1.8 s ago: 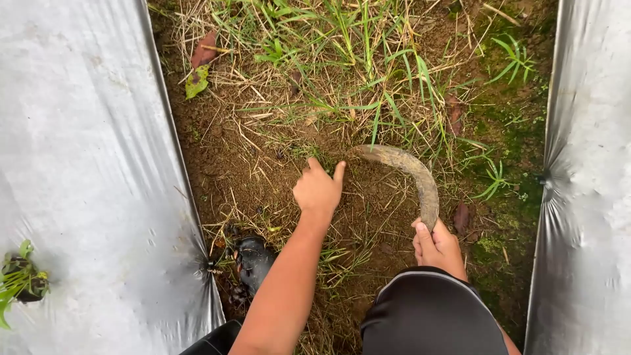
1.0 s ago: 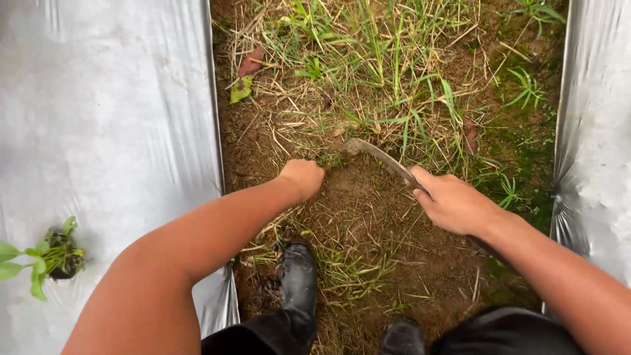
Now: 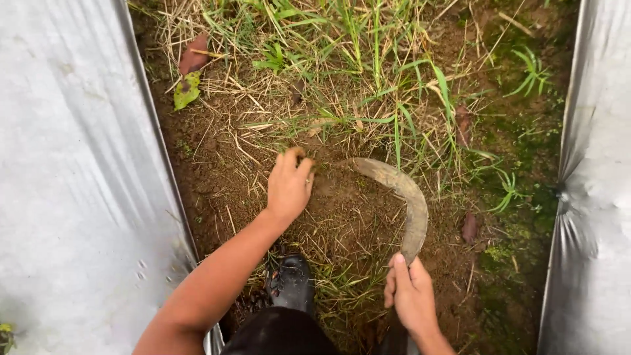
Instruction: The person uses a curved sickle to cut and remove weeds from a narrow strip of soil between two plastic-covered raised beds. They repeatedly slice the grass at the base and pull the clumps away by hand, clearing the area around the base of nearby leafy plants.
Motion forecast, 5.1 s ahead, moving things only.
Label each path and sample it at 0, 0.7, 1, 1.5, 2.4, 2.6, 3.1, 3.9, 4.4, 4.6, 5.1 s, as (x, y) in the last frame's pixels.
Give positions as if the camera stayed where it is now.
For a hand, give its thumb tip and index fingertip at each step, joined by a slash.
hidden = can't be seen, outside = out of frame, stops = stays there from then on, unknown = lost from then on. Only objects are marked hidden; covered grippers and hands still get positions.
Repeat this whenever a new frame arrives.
curved sickle with dark handle: (416, 227) (398, 217) (414, 225) (399, 227) (399, 236) (407, 224) (406, 215) (402, 221) (399, 201) (397, 200) (390, 197)
left hand: (310, 170)/(311, 164) (323, 184)/(315, 164) (338, 184)/(318, 163) (319, 171)/(318, 169) (319, 170)/(318, 170) (326, 170)/(320, 166) (334, 165)/(326, 158) (319, 166)/(314, 166) (324, 168)/(307, 159) (306, 163)/(303, 167) (304, 160)/(301, 167)
right hand: (398, 259)/(387, 270) (395, 248)/(382, 258) (403, 258)/(388, 269) (386, 257)/(377, 266) (389, 269)/(380, 280) (390, 255)/(379, 266) (388, 246)/(379, 254) (391, 246)/(378, 256) (391, 228)/(379, 239) (390, 228)/(377, 238) (384, 225)/(371, 234)

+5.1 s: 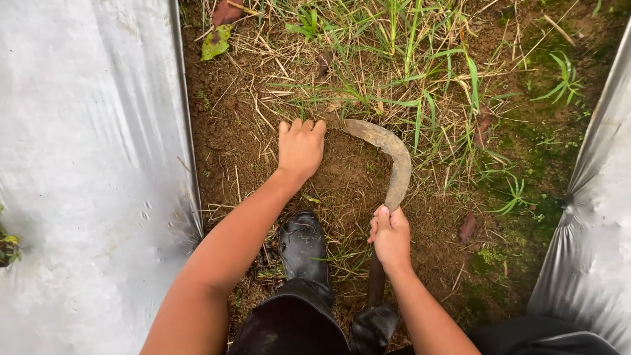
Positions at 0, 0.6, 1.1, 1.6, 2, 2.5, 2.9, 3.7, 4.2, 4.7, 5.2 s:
curved sickle with dark handle: (399, 182) (398, 180) (400, 183) (401, 180) (403, 177) (409, 172) (401, 177) (420, 183) (427, 180) (426, 183) (413, 184)
left hand: (321, 132)/(316, 139) (318, 132)/(315, 140) (320, 131)/(315, 139) (319, 133)/(315, 139) (319, 134)/(314, 139) (318, 135)/(313, 141) (315, 136)/(310, 141) (343, 172)/(328, 154) (296, 202)/(286, 205) (291, 161)/(281, 159) (298, 144)/(282, 136)
right hand: (388, 208)/(374, 215) (388, 207)/(374, 214) (390, 209)/(376, 216) (392, 206)/(378, 213) (390, 205)/(376, 212) (395, 199)/(382, 208) (391, 201)/(380, 213) (421, 223)/(412, 230) (423, 215)/(414, 230) (413, 220)/(411, 231) (411, 219)/(410, 235)

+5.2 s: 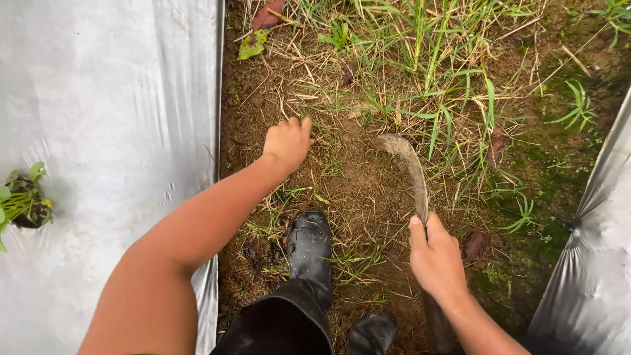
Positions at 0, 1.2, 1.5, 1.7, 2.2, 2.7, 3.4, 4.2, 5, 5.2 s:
curved sickle with dark handle: (419, 187) (413, 189) (415, 181) (410, 177) (406, 176) (407, 175) (415, 174) (413, 175) (424, 166) (410, 177)
left hand: (313, 143)/(298, 134) (327, 146)/(317, 144) (339, 147)/(330, 140) (334, 141)/(328, 145) (333, 139)/(327, 145) (331, 138)/(326, 145) (332, 142)/(327, 143) stops
right hand: (414, 221)/(411, 236) (410, 222)/(402, 229) (410, 211)/(399, 219) (404, 204)/(394, 214) (398, 201)/(389, 215) (403, 203)/(390, 212) (408, 195)/(397, 208) (408, 199)/(401, 209) (415, 190)/(405, 205) (407, 200)/(398, 213)

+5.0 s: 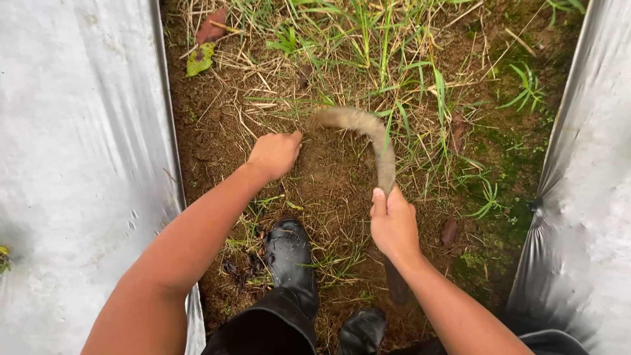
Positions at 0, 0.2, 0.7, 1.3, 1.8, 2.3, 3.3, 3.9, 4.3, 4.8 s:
curved sickle with dark handle: (385, 164) (375, 176) (382, 170) (395, 180) (540, 133) (429, 167) (402, 165) (372, 165) (381, 160) (385, 161)
left hand: (296, 149)/(292, 151) (296, 150)/(292, 152) (282, 164)/(274, 167) (304, 155)/(306, 171) (274, 180)/(272, 193) (302, 156)/(288, 149) (300, 151)/(291, 147) (295, 153)/(290, 155) (292, 152)/(287, 157) (287, 153)/(282, 158)
right hand: (379, 190)/(372, 205) (373, 199)/(367, 213) (383, 192)/(374, 217) (404, 201)/(397, 230) (509, 173)/(506, 208) (430, 192)/(431, 225) (404, 188)/(393, 202) (371, 186)/(370, 205) (377, 183)/(372, 206) (380, 183)/(372, 208)

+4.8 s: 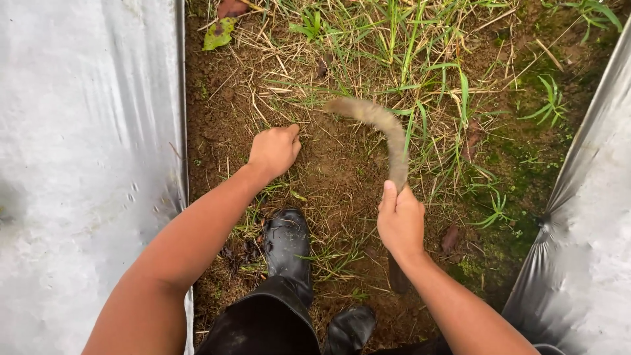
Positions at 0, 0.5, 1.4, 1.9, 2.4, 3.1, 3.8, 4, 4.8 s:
curved sickle with dark handle: (398, 160) (384, 165) (383, 165) (383, 164) (394, 158) (388, 156) (396, 153) (398, 150) (384, 183)
left hand: (296, 141)/(290, 146) (289, 135)/(285, 140) (301, 146)/(295, 149) (298, 140)/(293, 147) (298, 137)/(266, 130) (286, 168)/(277, 176) (295, 125)/(293, 130) (303, 196)/(297, 202) (294, 146)/(276, 148)
right hand: (390, 181)/(379, 206) (381, 190)/(371, 209) (380, 187)/(375, 207) (380, 187)/(370, 206) (390, 178)/(381, 198) (381, 176)/(378, 194) (387, 174)/(387, 199) (385, 175)/(383, 199) (370, 212)/(375, 228)

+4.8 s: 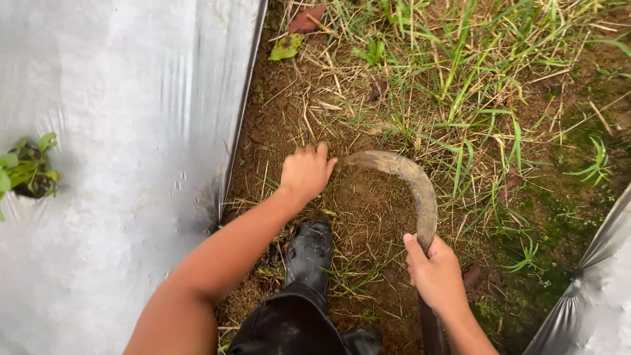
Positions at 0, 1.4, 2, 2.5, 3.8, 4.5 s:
curved sickle with dark handle: (426, 211) (421, 210) (425, 198) (426, 194) (427, 191) (386, 147)
left hand: (336, 160)/(317, 159) (303, 193)/(313, 191) (311, 123)/(320, 123) (315, 119)/(321, 114) (298, 122)/(305, 123) (299, 104)/(300, 108)
right hand: (407, 237)/(411, 253) (404, 233)/(411, 252) (407, 224)/(411, 241) (408, 219)/(412, 237) (409, 218)/(413, 234) (378, 170)/(362, 182)

